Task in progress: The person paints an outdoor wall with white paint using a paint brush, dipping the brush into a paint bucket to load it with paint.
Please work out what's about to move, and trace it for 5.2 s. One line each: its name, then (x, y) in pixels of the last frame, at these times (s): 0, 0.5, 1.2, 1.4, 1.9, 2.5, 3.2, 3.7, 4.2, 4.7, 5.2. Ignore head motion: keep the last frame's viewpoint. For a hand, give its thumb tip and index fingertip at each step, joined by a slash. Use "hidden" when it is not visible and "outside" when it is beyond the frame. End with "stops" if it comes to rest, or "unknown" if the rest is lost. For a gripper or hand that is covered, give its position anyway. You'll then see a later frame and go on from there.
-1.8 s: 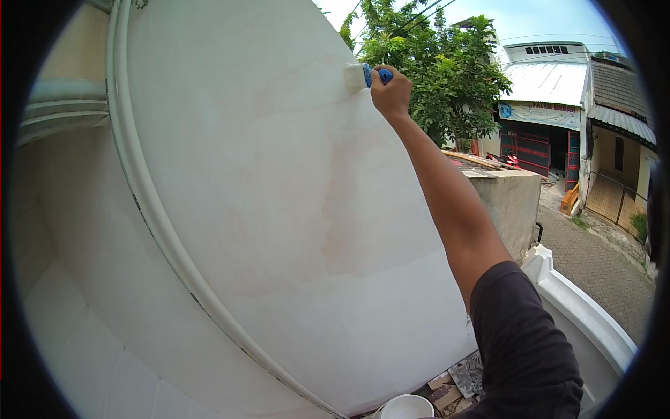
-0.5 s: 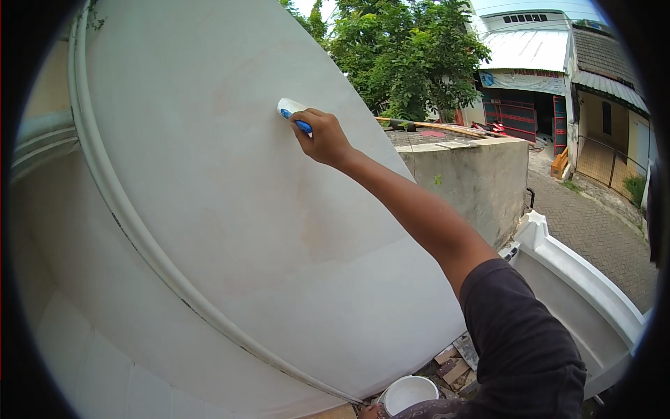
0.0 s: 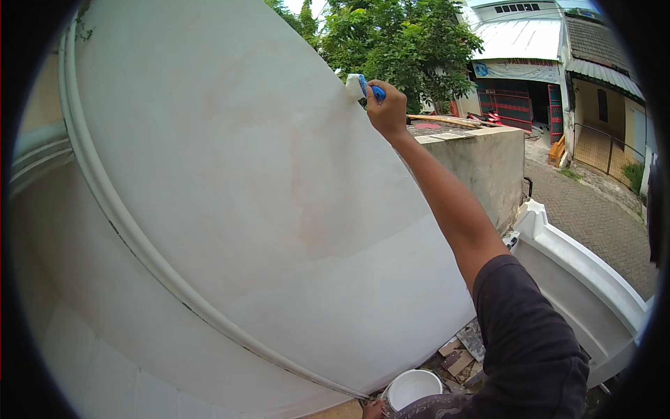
blue-handled paint brush: (363, 87) (388, 317) (417, 388) (419, 382) (427, 368) (418, 362) (271, 168) (366, 126) (242, 174) (339, 92) (276, 115)
right hand: (366, 88)/(368, 85) (395, 305)/(395, 305) (418, 388)/(416, 387) (420, 379)/(420, 378) (433, 350)/(434, 351) (430, 342)/(428, 344) (279, 177)/(279, 173) (370, 122)/(372, 122) (254, 171)/(254, 167) (336, 99)/(338, 95) (286, 111)/(286, 110)

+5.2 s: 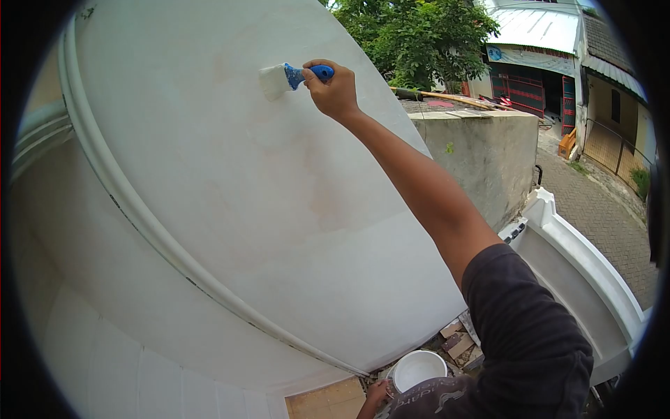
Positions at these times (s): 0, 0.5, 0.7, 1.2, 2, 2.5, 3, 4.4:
blue-handled paint brush: (294, 76) (270, 88) (224, 128) (363, 72) (389, 69) (252, 127) (388, 92) (306, 158)
right hand: (305, 73)/(305, 72) (271, 96)/(270, 91) (236, 120)/(236, 117) (359, 78)/(361, 73) (387, 69)/(389, 67) (265, 124)/(265, 121) (388, 101)/(389, 96) (319, 159)/(319, 157)

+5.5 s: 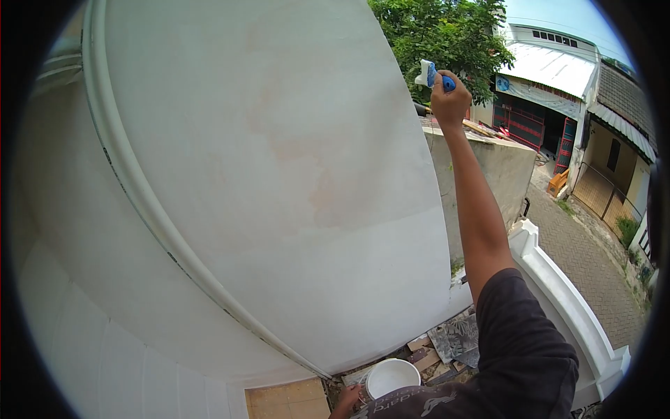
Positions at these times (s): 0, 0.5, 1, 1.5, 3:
blue-handled paint brush: (432, 75) (342, 133) (428, 104) (325, 164) (422, 332)
right hand: (435, 75)/(437, 74) (362, 135)/(359, 132) (425, 116)/(427, 111) (340, 166)/(338, 164) (439, 319)/(435, 323)

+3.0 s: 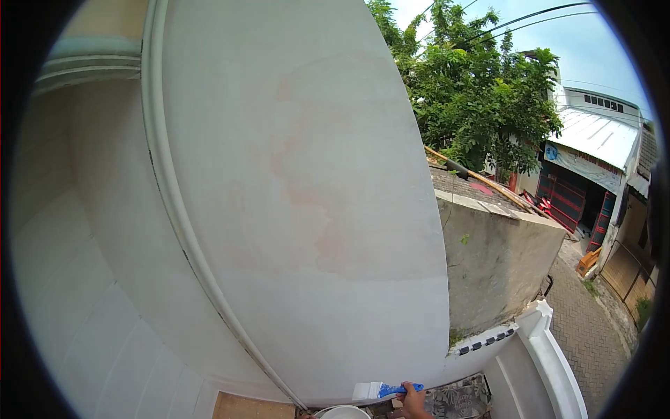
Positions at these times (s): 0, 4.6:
blue-handled paint brush: (385, 391) (347, 418)
right hand: (406, 383)/(401, 386) (349, 412)/(352, 411)

